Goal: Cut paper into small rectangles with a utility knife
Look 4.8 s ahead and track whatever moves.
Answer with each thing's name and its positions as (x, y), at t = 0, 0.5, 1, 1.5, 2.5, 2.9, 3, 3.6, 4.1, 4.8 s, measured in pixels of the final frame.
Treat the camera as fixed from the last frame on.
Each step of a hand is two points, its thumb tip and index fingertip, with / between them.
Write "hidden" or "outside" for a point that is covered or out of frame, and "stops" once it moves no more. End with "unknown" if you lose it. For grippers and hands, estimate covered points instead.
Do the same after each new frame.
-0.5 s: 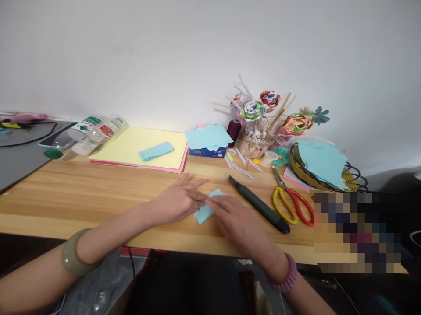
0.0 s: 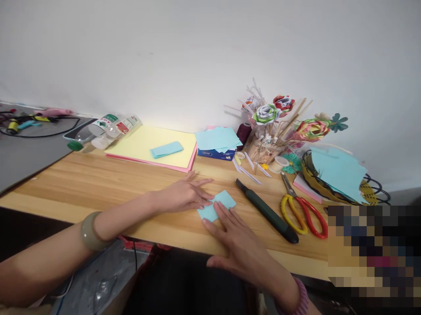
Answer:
dark green utility knife: (267, 211) (267, 211) (267, 211) (267, 211) (258, 207) (247, 230) (244, 247) (232, 245) stops
light blue paper sheet: (216, 207) (219, 207) (215, 208) (217, 208) (207, 209) (203, 203) (202, 203) (202, 201) stops
left hand: (204, 208)/(212, 207) (205, 219)/(212, 216) (193, 238)/(212, 228) (189, 235)/(211, 230) (187, 224)/(202, 223) (199, 219)/(202, 216) (200, 222)/(202, 214) (203, 219)/(206, 215) (203, 218)/(204, 216) (203, 214)/(211, 208)
right hand: (207, 264)/(202, 220) (219, 243)/(215, 215) (229, 230)/(224, 207) (224, 242)/(216, 220) (256, 209)/(255, 198) (255, 244)/(248, 220) (255, 263)/(244, 235) (265, 269)/(229, 237) (262, 268)/(226, 236) (241, 262)/(225, 234)

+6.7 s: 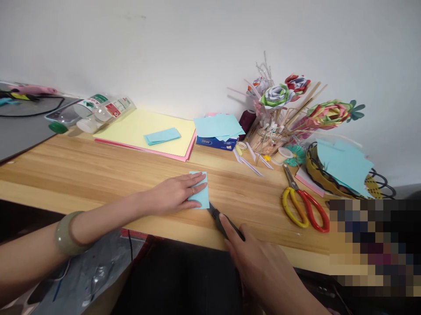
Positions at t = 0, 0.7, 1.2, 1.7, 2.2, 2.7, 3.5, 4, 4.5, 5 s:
dark green utility knife: (229, 229) (227, 219) (225, 210) (224, 202) (223, 195) (248, 173) (240, 166) (247, 174) (255, 182) (255, 182)
light blue paper sheet: (199, 190) (199, 190) (199, 190) (199, 191) (199, 191) (199, 192) (170, 137) stops
light blue paper sheet: hidden hidden hidden hidden hidden hidden hidden (214, 128) (207, 203) (207, 216)
right hand: (234, 244)/(222, 215) (227, 231)/(219, 207) (225, 220)/(218, 199) (225, 212)/(218, 192) (222, 202)/(216, 183) (243, 179)/(240, 166) (231, 158)/(230, 148) (207, 143)/(206, 134) (227, 200)/(209, 205) (232, 230)/(224, 231)

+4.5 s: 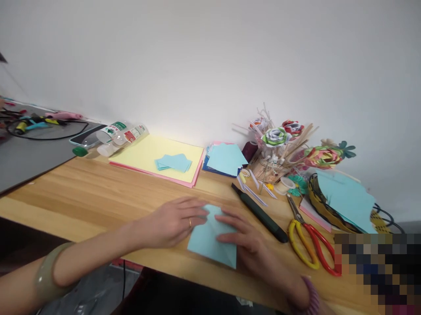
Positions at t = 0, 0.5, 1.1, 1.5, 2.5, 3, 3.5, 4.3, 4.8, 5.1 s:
light blue paper sheet: (214, 236) (213, 252) (214, 253) (213, 251) (217, 252) (214, 255) stops
left hand: (194, 225)/(209, 223) (192, 278)/(206, 266) (196, 246)/(193, 245) (195, 245)/(190, 245) (199, 251)/(197, 247) (194, 254)/(192, 250) (193, 253)/(196, 248) (184, 254)/(196, 246) stops
right hand: (234, 235)/(215, 239) (239, 270)/(230, 270) (231, 255)/(235, 251) (234, 246)/(233, 256) (237, 265)/(231, 259) (234, 268)/(229, 258) (234, 267)/(229, 258) (235, 266)/(231, 251) stops

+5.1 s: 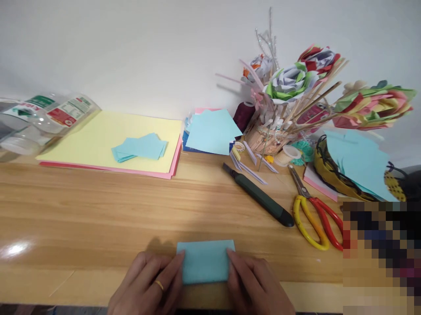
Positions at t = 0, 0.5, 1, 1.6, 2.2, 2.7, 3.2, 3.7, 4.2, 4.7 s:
dark green utility knife: (259, 195) (259, 195) (259, 195) (259, 195) (259, 195) (259, 195) (259, 195) (258, 191) (256, 262) (241, 306)
light blue paper sheet: (206, 262) (206, 262) (205, 262) (205, 262) (204, 261) (200, 269) (186, 276) (195, 230) (200, 218) (202, 217)
left hand: (168, 271)/(184, 256) (168, 271)/(183, 261) (169, 269)/(182, 256) (200, 290)/(212, 282) (182, 311)/(196, 291) outside/(180, 295) outside/(159, 312) (174, 261)/(196, 239) (194, 246)/(198, 222) (202, 243)/(201, 226)
right hand: (232, 267)/(227, 250) (232, 266)/(226, 249) (234, 269)/(226, 251) (236, 268)/(228, 250) (235, 314)/(212, 283) outside/(228, 284) (273, 304)/(245, 272) (257, 197)/(258, 186) (272, 293)/(260, 249) outside/(248, 292)

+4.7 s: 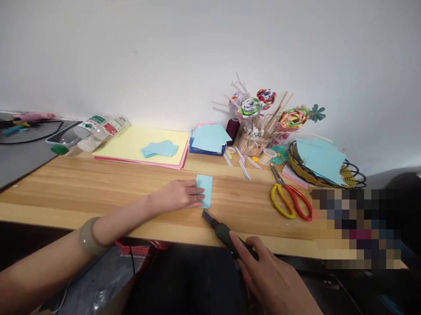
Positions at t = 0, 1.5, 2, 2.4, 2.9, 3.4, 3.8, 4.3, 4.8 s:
dark green utility knife: (228, 238) (231, 234) (230, 225) (230, 218) (229, 209) (228, 200) (232, 180) (236, 176) (233, 173)
light blue paper sheet: (203, 191) (203, 192) (203, 193) (203, 193) (204, 194) (204, 194) (204, 194) (205, 191) (162, 148)
left hand: (203, 205)/(203, 199) (205, 204)/(212, 186) (205, 204)/(211, 186) (206, 204)/(212, 182) (205, 204)/(209, 181) unknown
right hand: (249, 255)/(233, 232) (242, 252)/(232, 227) (243, 241)/(233, 218) (239, 231)/(231, 212) (235, 222)/(229, 202) (233, 213)/(227, 194) (235, 191)/(232, 176) (236, 180)/(237, 167) (225, 167)/(226, 156)

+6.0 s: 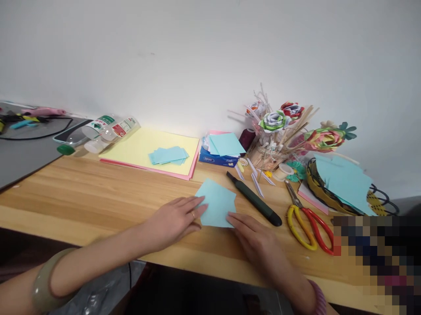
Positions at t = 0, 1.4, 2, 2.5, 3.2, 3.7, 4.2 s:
light blue paper sheet: (218, 208) (217, 235) (215, 239) (212, 239) stops
left hand: (200, 227)/(205, 209) (199, 232)/(199, 234) (196, 237)/(197, 238) (191, 238)/(196, 238) (184, 242)/(194, 239) (183, 242)/(193, 239) (186, 241)/(203, 238)
right hand: (238, 227)/(227, 219) (239, 244)/(237, 237) (238, 241)/(236, 239) (234, 237)/(232, 244) (234, 236)/(230, 239) (231, 240)/(229, 239) (231, 239)/(227, 240)

